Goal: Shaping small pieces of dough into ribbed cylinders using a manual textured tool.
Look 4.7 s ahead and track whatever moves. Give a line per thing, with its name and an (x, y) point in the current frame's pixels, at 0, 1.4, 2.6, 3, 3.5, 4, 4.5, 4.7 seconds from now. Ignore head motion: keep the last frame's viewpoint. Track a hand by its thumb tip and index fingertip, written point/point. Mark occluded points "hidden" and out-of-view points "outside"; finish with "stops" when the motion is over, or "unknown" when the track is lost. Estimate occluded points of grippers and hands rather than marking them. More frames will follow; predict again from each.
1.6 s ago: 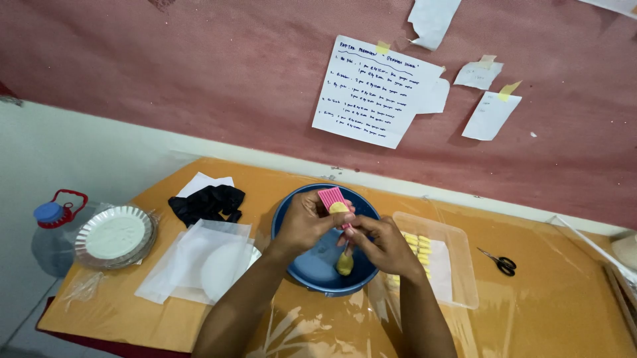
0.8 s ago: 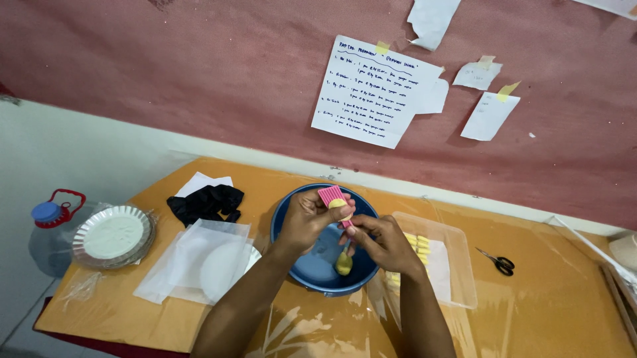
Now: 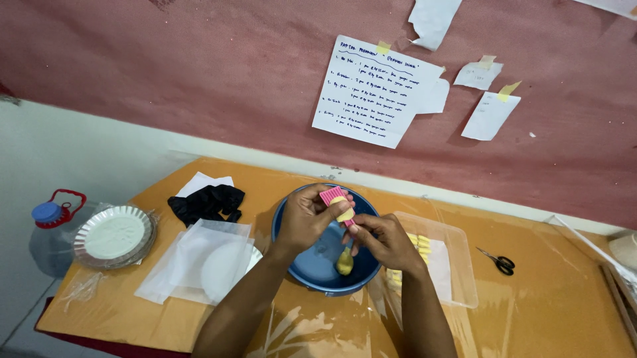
pink ribbed paddle: (336, 202) (335, 203) (336, 199) (332, 198) (332, 199) (337, 210) (336, 225) (336, 228)
flattened yellow dough piece: (341, 207) (339, 205) (339, 200) (335, 200) (334, 200) (341, 211) (340, 226) (340, 230)
left hand: (351, 204)/(347, 196) (352, 209)/(352, 192) (358, 211)/(350, 195) (355, 209)/(350, 197) (355, 207)/(346, 193) (365, 237)/(359, 201) (348, 251)/(355, 215) (347, 252)/(354, 219)
right hand: (350, 227)/(341, 231) (362, 220)/(352, 227) (361, 217)/(353, 225) (357, 216)/(349, 221) (357, 215)/(348, 222) (365, 222)/(359, 235) (363, 233)/(355, 246) (364, 234)/(355, 248)

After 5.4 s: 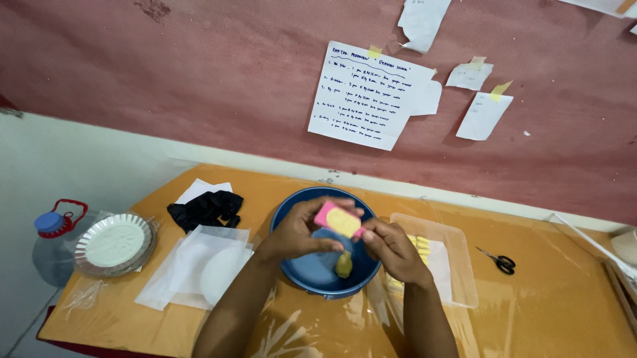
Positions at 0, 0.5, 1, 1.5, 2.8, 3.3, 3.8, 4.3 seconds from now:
pink ribbed paddle: (338, 220) (329, 202) (329, 204) (330, 204) (343, 194) (341, 196) (340, 200) (334, 197)
flattened yellow dough piece: (342, 221) (333, 205) (334, 207) (336, 208) (345, 194) (343, 196) (342, 201) (337, 198)
left hand: (349, 252)/(356, 204) (342, 203)/(337, 193) (339, 202)/(332, 193) (332, 199)/(328, 194) (347, 212)/(351, 194) (344, 211)/(348, 200) (345, 211)/(347, 204) (346, 206)/(344, 200)
right hand: (365, 233)/(355, 243) (355, 217)/(346, 222) (356, 219)/(346, 224) (357, 219)/(347, 224) (365, 213)/(351, 223) (361, 214)/(351, 225) (362, 218)/(352, 228) (357, 217)/(346, 226)

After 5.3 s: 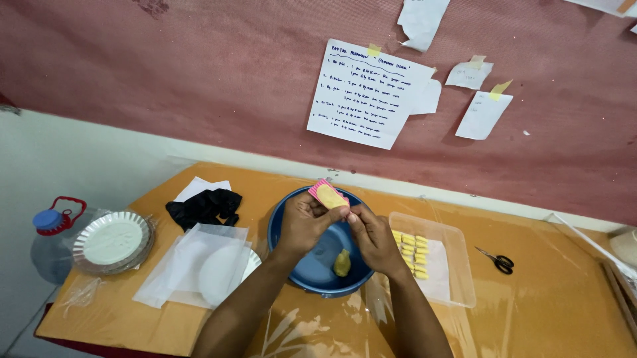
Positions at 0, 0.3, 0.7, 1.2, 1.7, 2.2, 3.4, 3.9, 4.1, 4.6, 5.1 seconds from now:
pink ribbed paddle: (327, 196) (331, 194) (330, 197) (327, 201) (324, 189) (291, 168) (298, 172) (303, 175) (301, 174) (301, 174) (331, 201)
flattened yellow dough piece: (330, 197) (334, 195) (333, 198) (332, 204) (324, 189) (291, 163) (298, 170) (303, 174) (301, 173) (301, 173) (332, 201)
large yellow dough lump: (342, 264) (342, 264) (342, 264) (342, 264) (342, 264) (343, 270) (324, 196) (323, 201) (323, 200) (323, 200) (325, 230)
left hand: (348, 210)/(341, 202) (349, 207)/(342, 188) (346, 206)/(338, 191) (326, 192)/(326, 195) (341, 202)/(341, 194) (295, 176)/(302, 178) (335, 210)/(312, 200) (333, 208)/(306, 204) (333, 206)/(303, 203) (334, 203)/(313, 199) (331, 237)/(327, 224)
right hand: (353, 214)/(344, 223) (353, 213)/(344, 225) (354, 216)/(344, 226) (352, 216)/(343, 225) (350, 213)/(347, 208) (350, 274)/(338, 263) (339, 211)/(343, 197) (343, 211)/(346, 203) (346, 209)/(350, 202) (356, 206)/(361, 199) (390, 193)/(396, 188)

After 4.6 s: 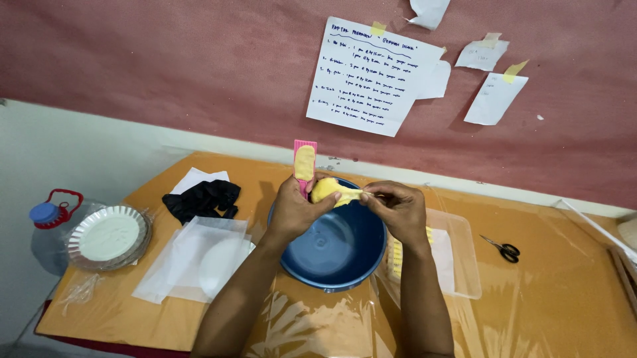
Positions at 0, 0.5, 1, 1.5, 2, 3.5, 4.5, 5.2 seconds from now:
pink ribbed paddle: (305, 164) (336, 191) (341, 202) (346, 211) stops
flattened yellow dough piece: (305, 163) (337, 191) (341, 203) (347, 211) (350, 213) stops
large yellow dough lump: (328, 192) (330, 222) (323, 221) (314, 221) (300, 220) stops
left hand: (339, 195)/(317, 191) (336, 229)/(332, 215) (346, 228)/(323, 226) (347, 230)/(326, 234) (351, 234)/(328, 239) (354, 238)/(333, 240) (354, 233)/(332, 234) (352, 238)/(330, 236)
right hand: (362, 197)/(367, 189) (399, 183)/(404, 178) (346, 206)/(353, 199) (352, 204)/(355, 212) (365, 206)/(355, 221) (349, 201)/(348, 219) (363, 205)/(350, 212) (361, 200)/(360, 214)

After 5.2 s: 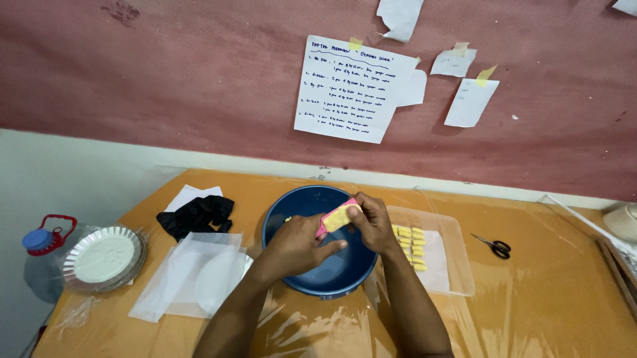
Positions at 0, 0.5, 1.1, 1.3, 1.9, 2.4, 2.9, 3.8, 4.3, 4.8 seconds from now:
pink ribbed paddle: (338, 217) (335, 214) (330, 220) (330, 221) (316, 205) (302, 196) (313, 217) (321, 228) (341, 213) (349, 215)
flattened yellow dough piece: (340, 217) (337, 213) (332, 220) (331, 221) (319, 205) (304, 195) (316, 216) (325, 226) (343, 213) (351, 215)
left hand: (341, 243)/(320, 242) (336, 239)/(315, 242) (332, 235)/(306, 246) (329, 233)/(304, 245) (319, 220)/(291, 233) (304, 212)/(285, 222) (311, 235)/(292, 238) (319, 245)/(292, 247) (342, 233)/(324, 239) (352, 244)/(330, 243)
right hand: (348, 205)/(349, 220) (368, 203)/(355, 214) (351, 206)/(353, 221) (351, 205)/(354, 223) (353, 200)/(362, 202) (335, 215)/(331, 207) (317, 231)/(315, 202) (324, 237)/(322, 211) (345, 208)/(341, 222) (349, 208)/(344, 219)

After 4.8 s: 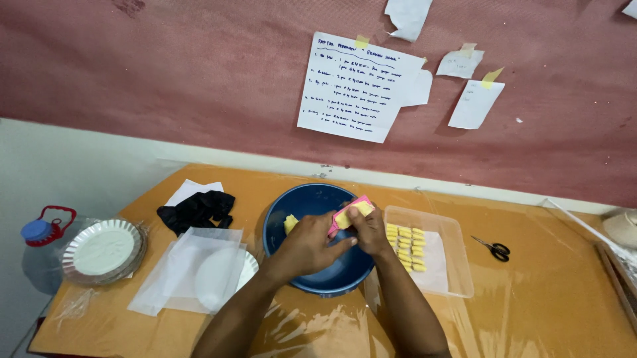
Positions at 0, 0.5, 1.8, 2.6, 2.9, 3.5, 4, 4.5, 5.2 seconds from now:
pink ribbed paddle: (351, 213) (350, 212) (339, 213) (337, 209) (330, 205) (318, 198) (323, 223) (322, 224) (327, 227)
flattened yellow dough piece: (353, 213) (352, 212) (340, 213) (340, 208) (333, 204) (320, 197) (326, 222) (325, 224) (330, 226)
small yellow dough scrap: hidden hidden hidden hidden (360, 190) (348, 223) (333, 263) stops
left hand: (354, 242)/(332, 240) (351, 244)/(332, 241) (337, 236)/(318, 237) (335, 231)/(318, 236) (329, 225)/(308, 232) (316, 218)/(300, 225) (322, 238)/(298, 241) stops
right hand: (351, 206)/(346, 217) (348, 205)/(346, 215) (355, 200)/(358, 213) (359, 189)/(356, 211) (360, 187)/(366, 203) (348, 207)/(338, 192) (328, 232)/(322, 207) (328, 229)/(321, 217) (344, 230)/(334, 212)

